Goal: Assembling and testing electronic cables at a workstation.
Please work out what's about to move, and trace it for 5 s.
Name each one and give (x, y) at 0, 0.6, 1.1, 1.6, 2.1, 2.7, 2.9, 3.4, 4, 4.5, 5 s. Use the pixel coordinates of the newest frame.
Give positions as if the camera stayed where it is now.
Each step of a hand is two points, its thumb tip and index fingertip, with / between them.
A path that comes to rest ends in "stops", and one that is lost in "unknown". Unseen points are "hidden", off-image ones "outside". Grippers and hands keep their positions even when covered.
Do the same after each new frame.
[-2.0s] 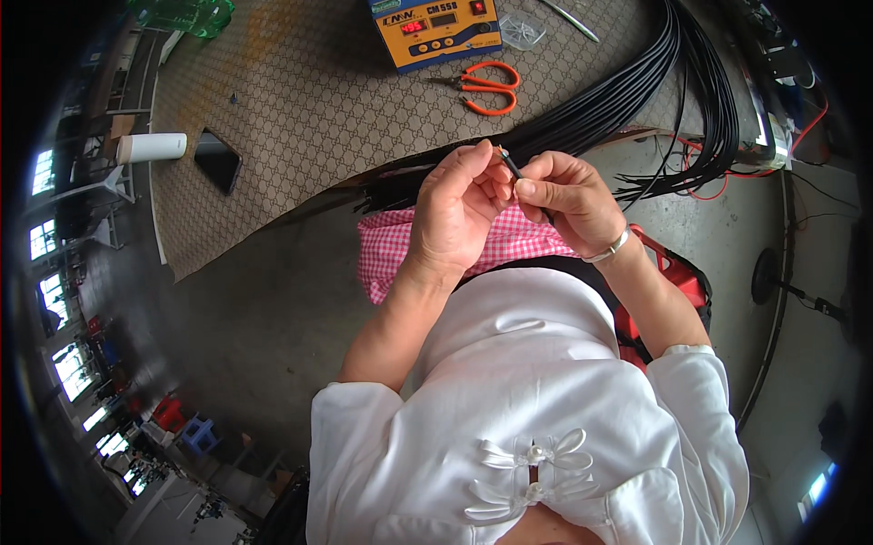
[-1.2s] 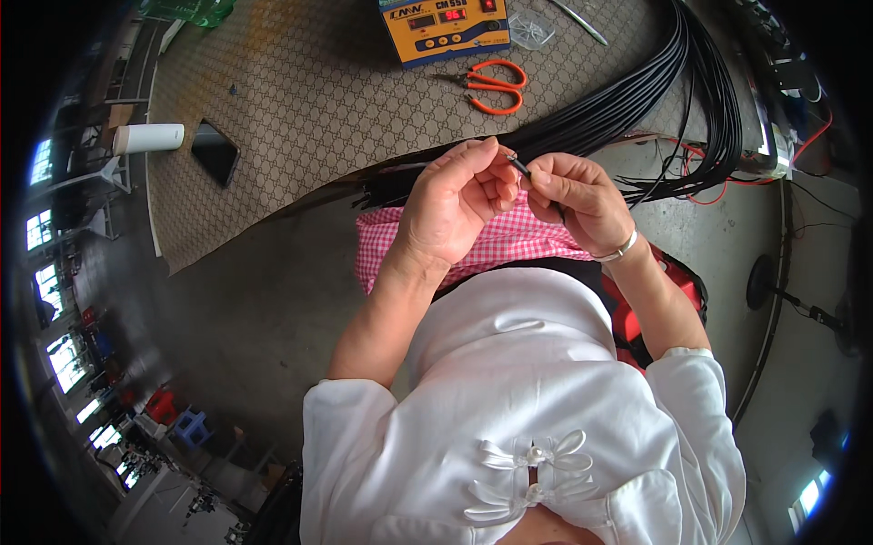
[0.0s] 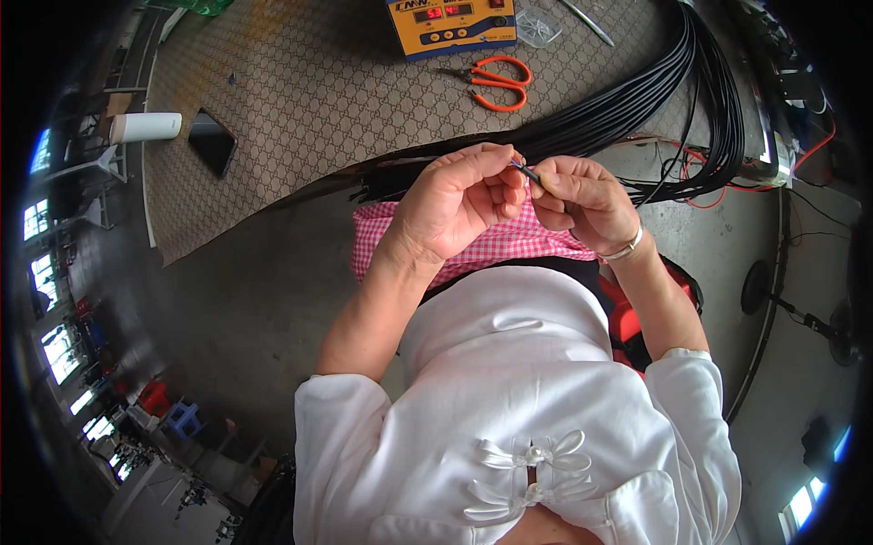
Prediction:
black cable with stripped end: (529, 173) (524, 161) (523, 168) (523, 162) (532, 138) (571, 36) (565, 36) (555, 27) outside outside outside
left hand: (493, 144)/(515, 156) (491, 140)/(513, 144) (484, 142)/(506, 149) (484, 142)/(509, 145) (496, 142)/(513, 136) (476, 130)/(487, 126) (480, 130)/(488, 125) (472, 133)/(483, 129) (456, 132)/(466, 129) stops
right hand: (553, 171)/(542, 190) (545, 163)/(531, 176) (544, 169)/(535, 183) (544, 164)/(532, 175) (549, 150)/(545, 149) (585, 37)/(584, 37) (582, 36)/(578, 36) (572, 27)/(568, 25) outside outside outside

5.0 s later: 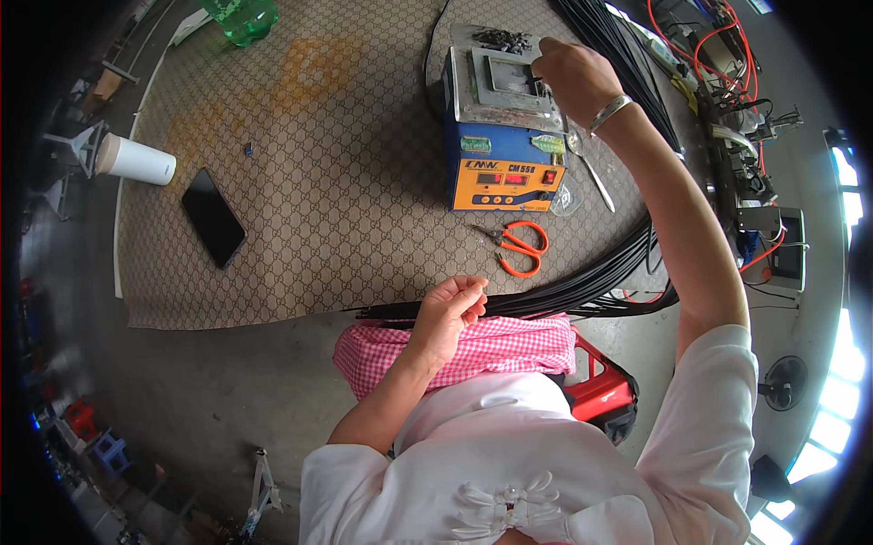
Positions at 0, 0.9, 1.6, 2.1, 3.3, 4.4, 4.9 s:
black cable with stripped end: (537, 80) (538, 77) (525, 81) (532, 78) (528, 164) (514, 199) (510, 213)
right hand: (551, 70)/(546, 68) (550, 65)/(554, 67) (539, 69)/(546, 72) (540, 69)/(551, 72) (544, 164)/(537, 177) (528, 203)/(522, 206) (521, 217)/(517, 218)

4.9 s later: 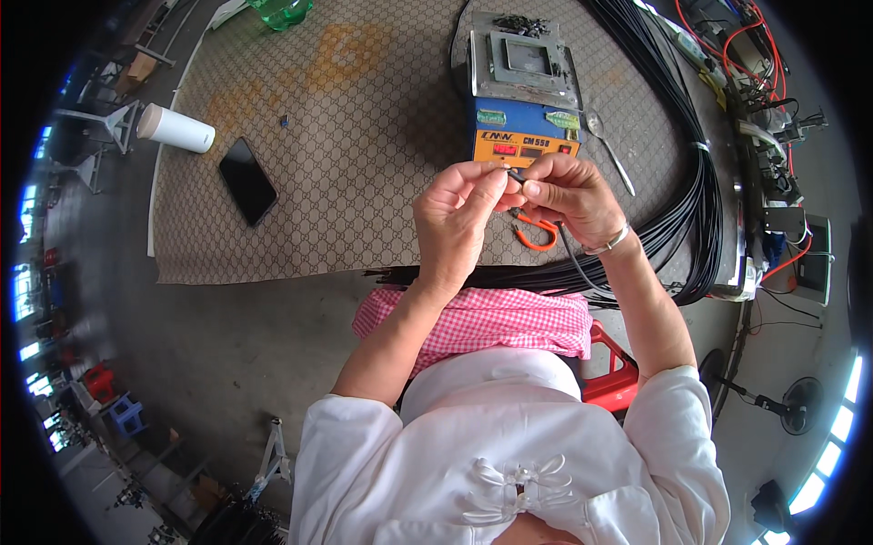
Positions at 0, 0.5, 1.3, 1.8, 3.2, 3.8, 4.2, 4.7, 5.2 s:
black cable with stripped end: (518, 177) (509, 175) (518, 180) (536, 142) (545, 93) (519, 203) (492, 232) (478, 249) (477, 252)
orange-handled scissors: (531, 225) (531, 225) (531, 225) (531, 225) (531, 225) (531, 225) (521, 225) (550, 245) (536, 255)
left hand: (497, 174)/(504, 164) (488, 170)/(488, 171) (479, 160)/(499, 178) (480, 163)/(496, 166) (487, 179)/(498, 175) (502, 179)/(508, 162) (479, 198)/(484, 183) (471, 214)/(476, 196) (473, 218)/(474, 197)
right hand: (530, 182)/(527, 184) (519, 186)/(519, 182) (534, 186)/(526, 187) (550, 150)/(548, 143) (559, 95)/(554, 99) (532, 191)/(525, 192) (531, 218)/(525, 195) (529, 236)/(517, 234) (513, 257)/(509, 239)

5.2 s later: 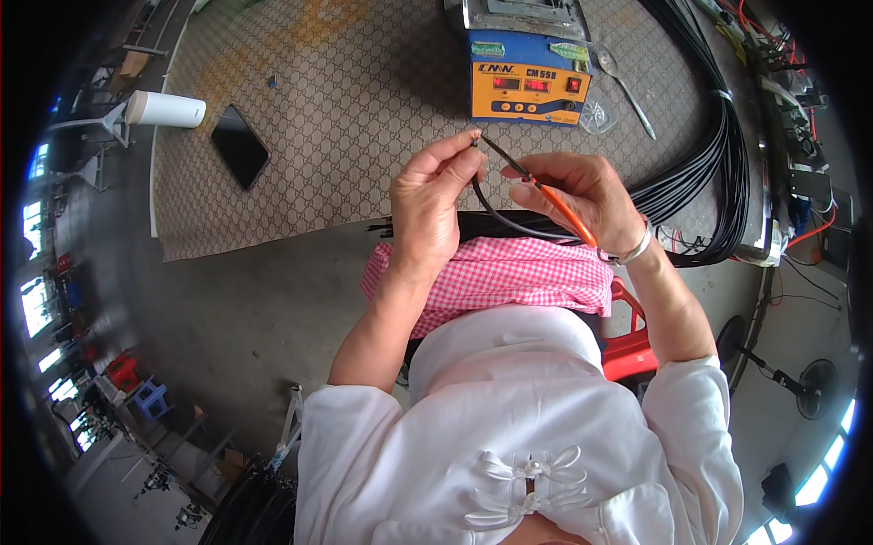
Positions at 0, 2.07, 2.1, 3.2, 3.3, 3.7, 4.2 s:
black cable with stripped end: (479, 193) (483, 204) (483, 204) (502, 173) (501, 176) (502, 177) (515, 143)
orange-handled scissors: (546, 193) (551, 192) (549, 193) (541, 163) stops
left hand: (472, 155)/(473, 133) (474, 171)/(482, 154) (473, 170)/(481, 154) (457, 154)/(478, 156) (461, 155)/(478, 160) (462, 156)/(479, 159) (473, 137)/(492, 133)
right hand: (518, 195)/(515, 178) (525, 198)/(519, 180) (524, 196)/(522, 176) (515, 193)/(514, 184) (516, 196)/(515, 184) (520, 191)/(514, 183) (541, 152)/(534, 148)

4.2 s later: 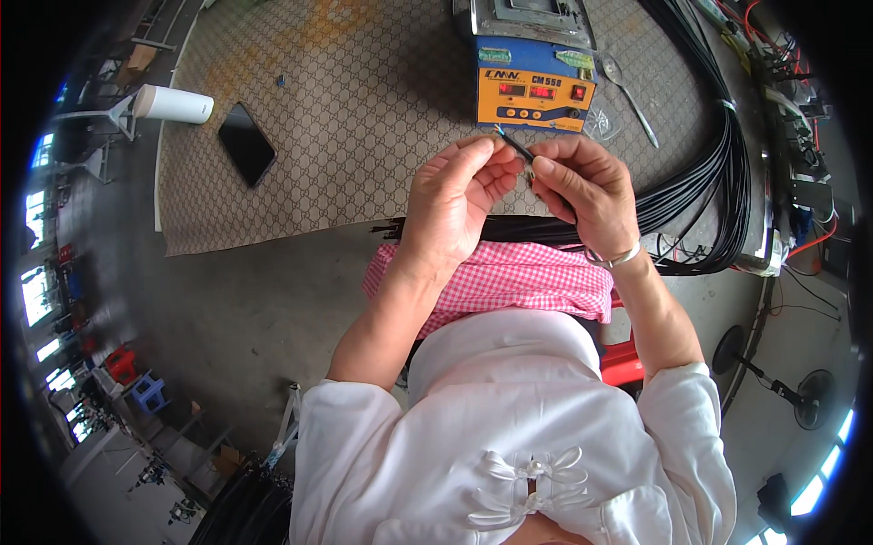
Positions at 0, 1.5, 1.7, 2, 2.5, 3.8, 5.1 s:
black cable with stripped end: (520, 149) (550, 12) (550, 12) (551, 14) (575, 72) (643, 326) (558, 287)
left hand: (478, 141)/(497, 139) (481, 147)/(489, 142) (482, 146)/(489, 142) (485, 145)/(495, 142) (526, 113)/(536, 100) (552, 243)/(552, 234) (548, 288)/(548, 280)
right hand: (545, 158)/(538, 154) (566, 16)/(563, 13) (568, 18)/(564, 14) (573, 27)/(568, 19) (595, 98)/(592, 82) (647, 309)/(647, 299) (558, 303)/(561, 289)

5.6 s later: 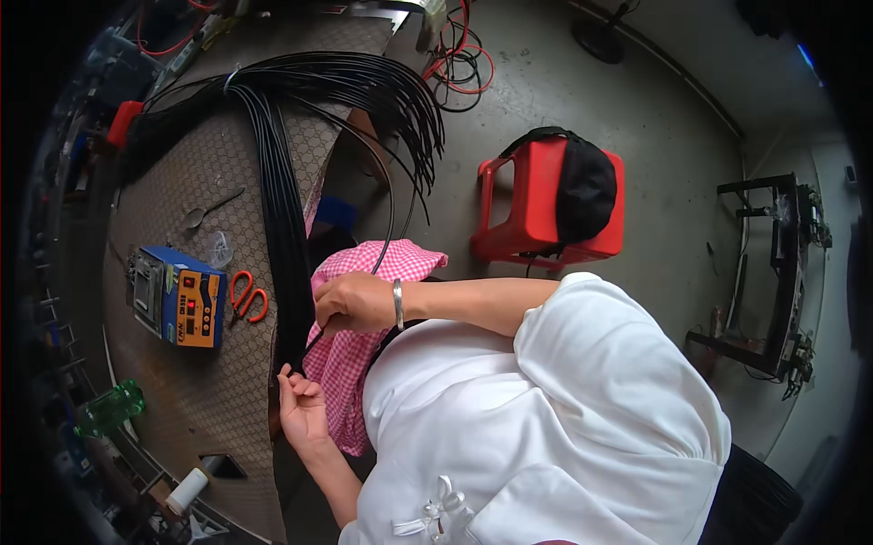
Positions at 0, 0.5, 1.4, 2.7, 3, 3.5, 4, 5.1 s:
black cable with stripped end: (312, 342) (291, 334) (292, 282) (271, 288) (273, 291) (262, 274) (261, 281) (274, 308)
left hand: (275, 379)/(282, 366) (266, 343)/(271, 345) (262, 281)/(270, 274) (247, 293)/(258, 290) (254, 295)/(261, 292) (240, 278)/(246, 277) (242, 285)/(256, 283) (256, 321)/(256, 312)
right hand: (329, 335)/(326, 329) (312, 338)/(304, 325) (301, 278)/(305, 288) (281, 296)/(284, 291) (286, 301)/(287, 291) (274, 285)/(281, 278) (276, 289)/(278, 274) (288, 307)/(289, 297)

